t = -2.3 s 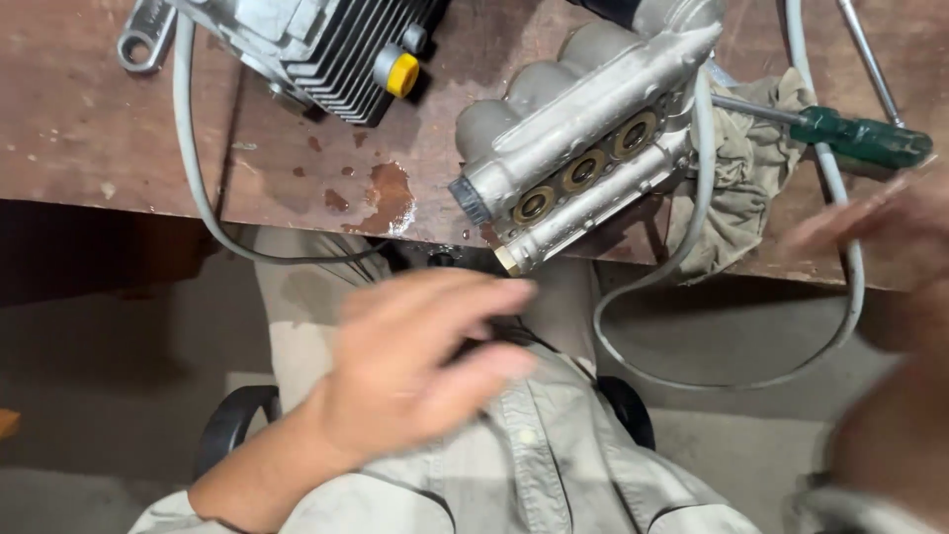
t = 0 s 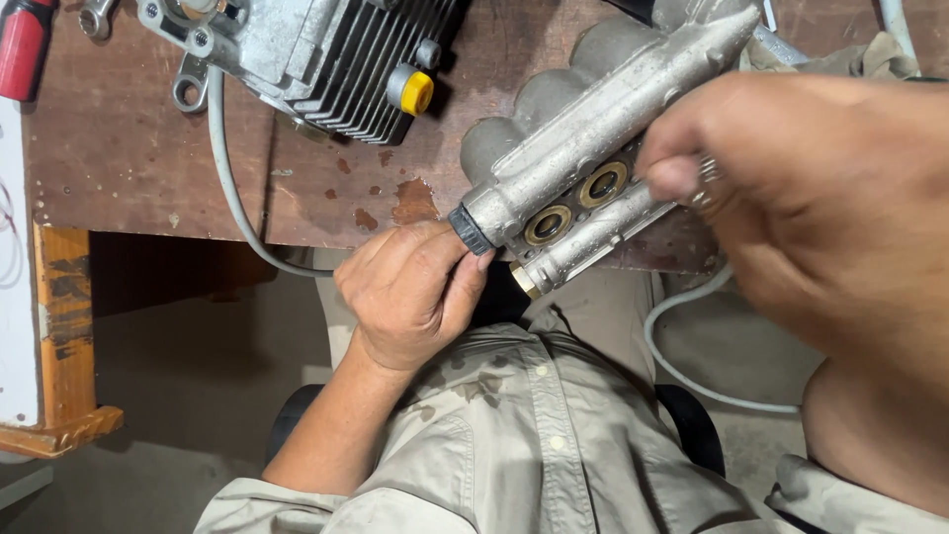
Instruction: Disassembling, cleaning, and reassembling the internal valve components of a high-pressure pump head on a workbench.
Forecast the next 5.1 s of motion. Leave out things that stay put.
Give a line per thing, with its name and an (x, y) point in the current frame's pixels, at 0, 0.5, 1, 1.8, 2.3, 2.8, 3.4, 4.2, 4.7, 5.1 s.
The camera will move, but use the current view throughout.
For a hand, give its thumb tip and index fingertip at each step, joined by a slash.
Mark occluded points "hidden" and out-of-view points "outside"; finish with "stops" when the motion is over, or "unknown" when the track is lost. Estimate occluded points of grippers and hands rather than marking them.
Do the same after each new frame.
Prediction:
silver metal pump head: (608, 136) (611, 138) (604, 138) (608, 141) (610, 140) (590, 143) (598, 134) (599, 133) (601, 133) (601, 151)
thin wire pick with coiled spring end: hidden hidden (670, 185) (688, 182) (701, 174) (673, 157) (637, 228) (693, 201) (651, 280) (664, 268)
left hand: (478, 243)/(470, 238) (531, 288)/(477, 211) (519, 286)/(483, 219) (526, 290)/(491, 213) (527, 289)/(490, 216) (531, 284)/(486, 241) (533, 289)/(482, 254) (535, 286)/(479, 255) (552, 284)/(494, 242) (573, 285)/(509, 254)

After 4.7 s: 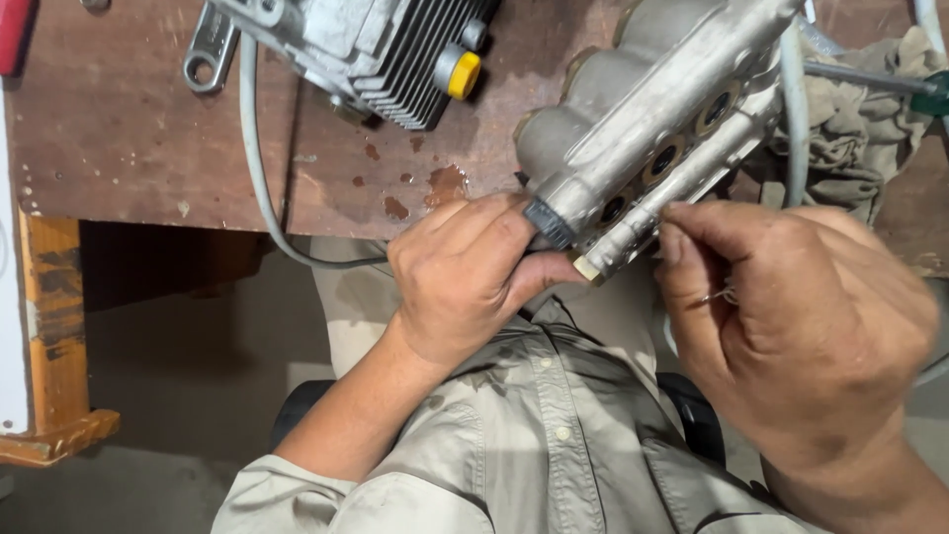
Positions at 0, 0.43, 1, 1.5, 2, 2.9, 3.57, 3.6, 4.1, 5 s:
silver metal pump head: (652, 119) (657, 131) (670, 117) (672, 120) (669, 126) (667, 123) (667, 127) (667, 129) (661, 131) (664, 140)
thin wire pick with coiled spring end: (697, 267) (703, 255) (687, 252) (674, 243) (670, 236) (655, 236) (702, 216) (707, 216) (722, 207) (681, 255)
left hand: (592, 273)/(527, 231) (617, 273)/(546, 242) (619, 274)/(563, 198) (611, 259)/(537, 143) (642, 267)/(616, 114) (635, 263)/(613, 120) (639, 281)/(612, 120) (640, 281)/(612, 121) stops
right hand: (665, 214)/(681, 217) (691, 234)/(705, 224) (690, 247)/(704, 232) (676, 251)/(693, 225) (668, 248)/(689, 222) (663, 246)/(682, 222) (691, 204)/(707, 197) (694, 203)/(706, 197) (678, 196)/(689, 200) (686, 239)/(701, 233)

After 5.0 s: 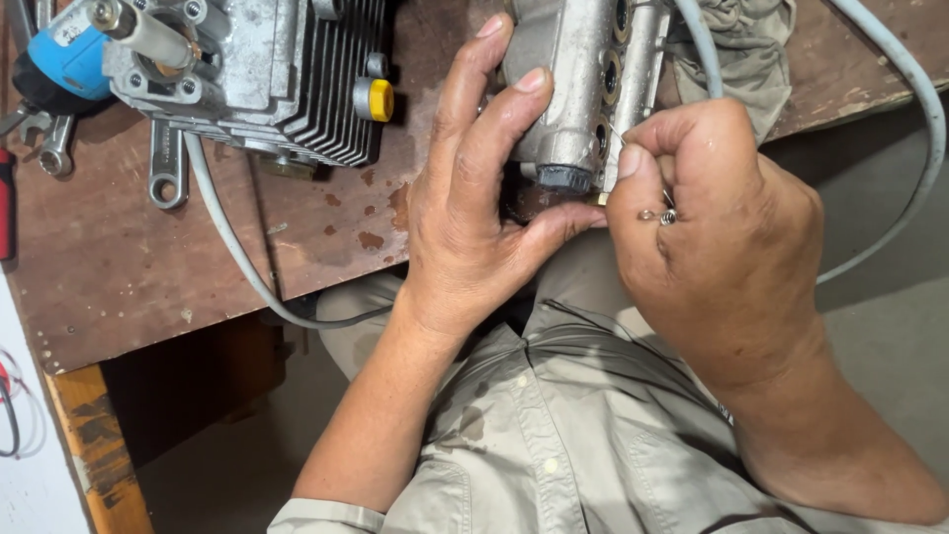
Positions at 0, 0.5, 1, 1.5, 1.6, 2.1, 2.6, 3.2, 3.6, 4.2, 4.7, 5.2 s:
silver metal pump head: (584, 82) (583, 81) (580, 79) (571, 67) (570, 64) (578, 58) (572, 59) (570, 46) (568, 21) stops
thin wire pick with coiled spring end: (645, 175) (636, 178) (625, 171) (619, 140) (627, 132) (655, 122) (654, 107) (656, 105) (659, 98) (645, 161) (613, 183) (588, 200)
left hand: (614, 212)/(530, 82) (617, 202)/(531, 79) (611, 193)/(532, 74) (602, 196)/(524, 62) (600, 201)/(523, 61) (610, 202)/(522, 61) (605, 199)/(517, 55) (608, 198)/(518, 56) (595, 214)/(486, 91) (637, 207)/(625, 145) (606, 224)/(610, 185) (586, 209)/(587, 204)
right hand: (643, 159)/(653, 147) (642, 159)/(651, 152) (639, 157)/(646, 150) (624, 123)/(652, 110) (626, 120)/(651, 105) (632, 125)/(640, 112) (617, 111)/(632, 103) (616, 119)/(636, 104) (618, 116)/(629, 67) (668, 206)/outside (679, 222)/outside (664, 184)/(630, 120)

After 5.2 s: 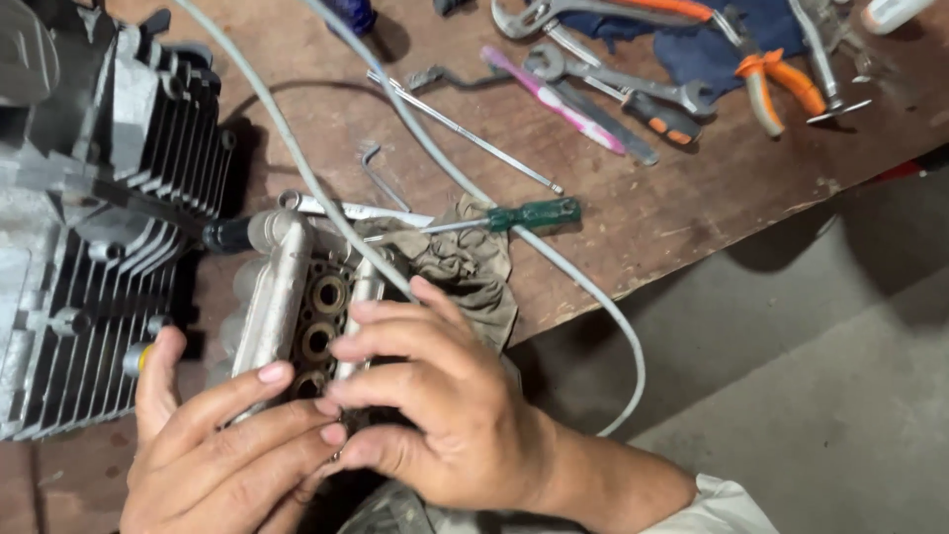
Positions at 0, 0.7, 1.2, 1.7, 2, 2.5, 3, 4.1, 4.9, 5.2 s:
silver metal pump head: (294, 319) (294, 319) (290, 312) (300, 300) (315, 302) (355, 282) (366, 299) (363, 304) stops
thin wire pick with coiled spring end: (337, 438) (358, 426) (373, 418) (367, 411) (362, 408) (391, 368) (465, 379) (423, 386) (411, 372) (410, 376)
left hand: (328, 451)/(342, 436) (335, 452)/(340, 439) (346, 443)/(364, 423) (366, 438)/(371, 425) (380, 443)/(368, 421) (375, 380)/(287, 327) (430, 404)/(327, 348) (383, 390)/(339, 324) (379, 394)/(336, 330) (362, 393)/(338, 331)
right hand: (346, 460)/(338, 391) (365, 453)/(374, 411) (360, 388)/(368, 381) (348, 422)/(366, 379) (394, 421)/(395, 384) (397, 386)/(402, 333) (465, 385)/(478, 365) (425, 389)/(431, 375) (418, 390)/(413, 353) (414, 382)/(407, 340)

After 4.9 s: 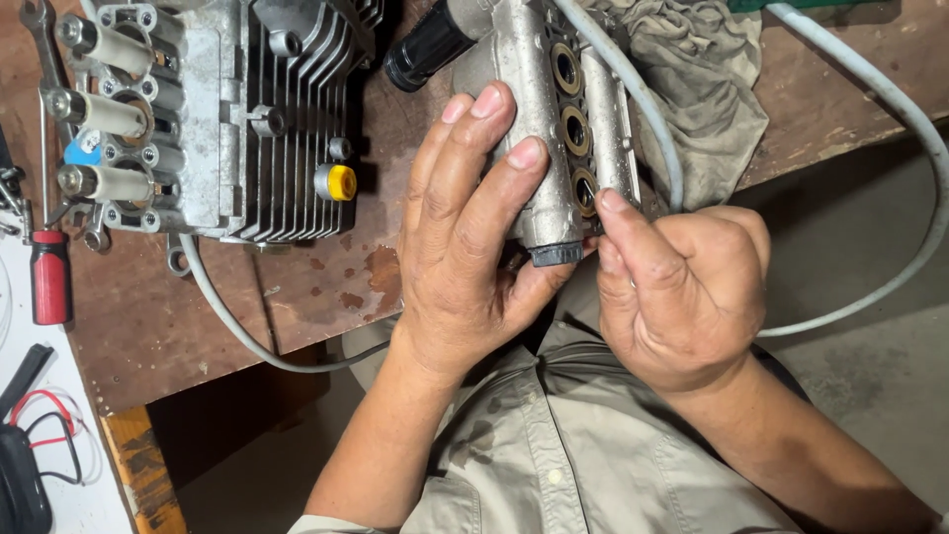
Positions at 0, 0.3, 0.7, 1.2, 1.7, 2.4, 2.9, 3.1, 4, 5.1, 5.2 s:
silver metal pump head: (552, 126) (551, 125) (548, 126) (543, 138) (541, 135) (542, 139) (539, 145) (540, 150) (548, 146) (542, 99) (542, 99)
thin wire pick with coiled spring end: (608, 220) (612, 222) (602, 203) (621, 209) (645, 161) (652, 181) (638, 158) (627, 159) (644, 159) (662, 184) (669, 187)
left hand: (574, 239)/(531, 154) (556, 236)/(533, 155) (557, 229)/(530, 159) (547, 228)/(525, 161) (540, 226)/(519, 159) (546, 234)/(521, 165) (548, 240)/(523, 175) (549, 251)/(526, 179) (545, 251)/(538, 178) (614, 198)/(597, 147) (604, 182)/(600, 165)
right hand: (615, 242)/(613, 195) (620, 228)/(608, 177) (612, 218)/(605, 179) (626, 203)/(620, 191) (624, 157)/(606, 190) (629, 186)/(609, 207) (608, 181)/(615, 214) (606, 179)/(613, 219) (615, 181)/(619, 210) (638, 185)/(614, 198) (638, 188)/(615, 194)

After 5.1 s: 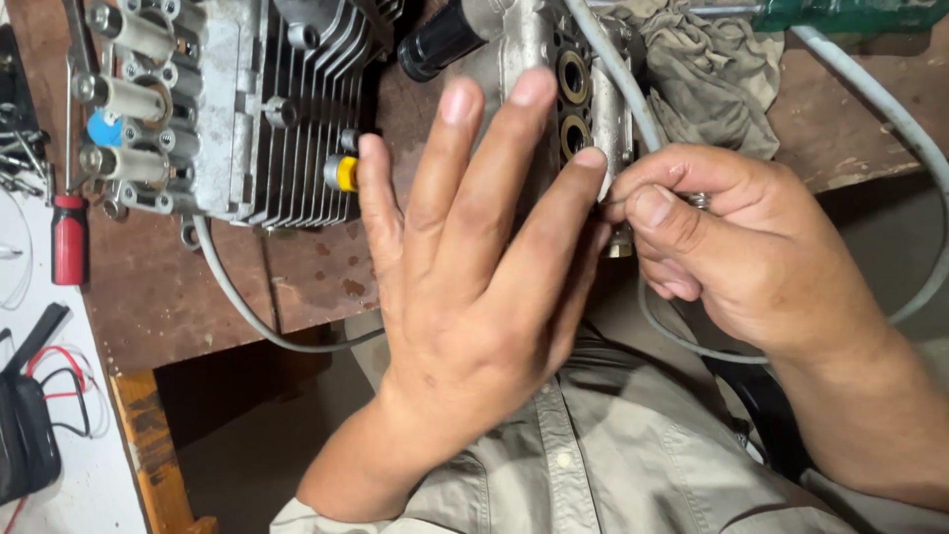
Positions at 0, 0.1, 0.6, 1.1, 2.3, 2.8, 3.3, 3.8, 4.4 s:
thin wire pick with coiled spring end: (660, 199) (666, 203) (813, 59) hidden hidden hidden hidden hidden hidden
small black rubber seal ring: hidden hidden (670, 353) (518, 423) outside outside outside (501, 511) (437, 419)
left hand: (606, 213)/(594, 160) (595, 197)/(595, 179) (677, 394)/(619, 355) (504, 428)/(526, 408) outside outside outside (507, 533)/(529, 521) (396, 472)/(417, 436)
right hand: (635, 199)/(612, 209) (636, 201)/(613, 205) (768, 58)/outside (783, 256)/(760, 241) outside outside outside outside/(511, 533) (450, 444)/(434, 412)

